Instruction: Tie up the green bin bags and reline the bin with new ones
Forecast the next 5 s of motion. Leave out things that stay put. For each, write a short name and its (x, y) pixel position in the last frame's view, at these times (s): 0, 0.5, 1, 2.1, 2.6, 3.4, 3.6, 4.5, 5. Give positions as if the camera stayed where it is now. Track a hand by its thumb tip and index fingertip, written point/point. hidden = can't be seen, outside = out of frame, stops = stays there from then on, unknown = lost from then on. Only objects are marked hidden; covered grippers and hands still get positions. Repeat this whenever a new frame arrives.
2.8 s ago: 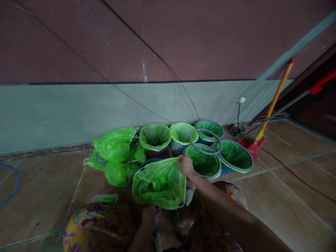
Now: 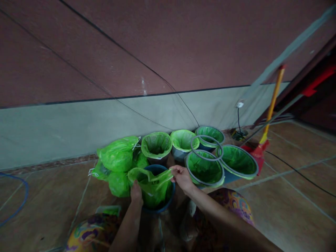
right hand: (170, 170)/(169, 171) (189, 182)/(187, 183) (168, 174)/(169, 168) (177, 180)/(177, 179) (177, 183)/(176, 184) (160, 169)/(159, 167) (161, 171)/(158, 171) (148, 166)/(146, 160) (148, 159)/(148, 162)

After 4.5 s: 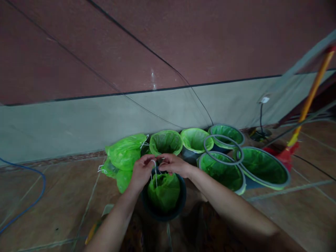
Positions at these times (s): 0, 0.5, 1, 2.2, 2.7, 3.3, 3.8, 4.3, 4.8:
left hand: (156, 161)/(157, 158) (160, 161)/(161, 161) (154, 169)/(156, 176) (165, 170)/(167, 178) (164, 173)/(164, 173) (161, 174)/(164, 173) (160, 171)/(161, 170) (155, 173)/(151, 180) (164, 170)/(163, 173)
right hand: (158, 170)/(155, 162) (157, 161)/(157, 164) (166, 156)/(165, 153) (161, 162)/(159, 167) (170, 176)/(171, 180) (163, 173)/(159, 175) (163, 171)/(160, 172) (175, 166)/(172, 168) (160, 163)/(158, 160)

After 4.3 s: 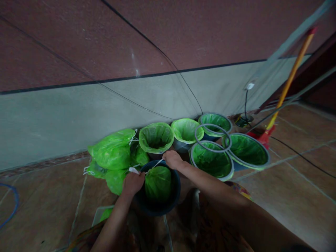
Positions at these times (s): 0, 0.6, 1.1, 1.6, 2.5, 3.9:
left hand: (146, 171)/(142, 179) (155, 166)/(154, 169) (151, 167)/(153, 166) unknown
right hand: (166, 160)/(164, 163) (150, 160)/(147, 156) (151, 170)/(148, 168) (152, 176)/(149, 171) (161, 170)/(158, 169) (154, 170)/(154, 173)

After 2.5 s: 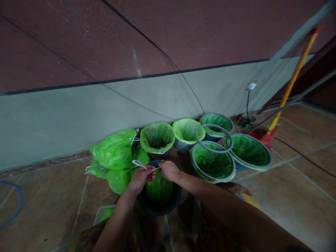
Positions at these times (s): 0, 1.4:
right hand: (163, 170)/(160, 169) (156, 170)/(155, 173)

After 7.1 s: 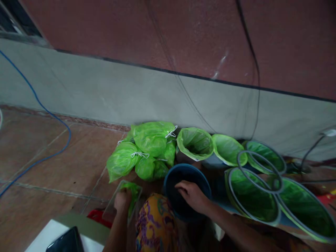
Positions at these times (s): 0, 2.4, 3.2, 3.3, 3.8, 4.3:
empty green bin bag: hidden (219, 195) (208, 222) (208, 221) (216, 235) (212, 216)
right hand: (180, 189)/(174, 190) (275, 242)/(265, 217) (205, 208)/(203, 191) (221, 204)/(213, 193) (211, 209)/(213, 189) (284, 195)/(267, 185)

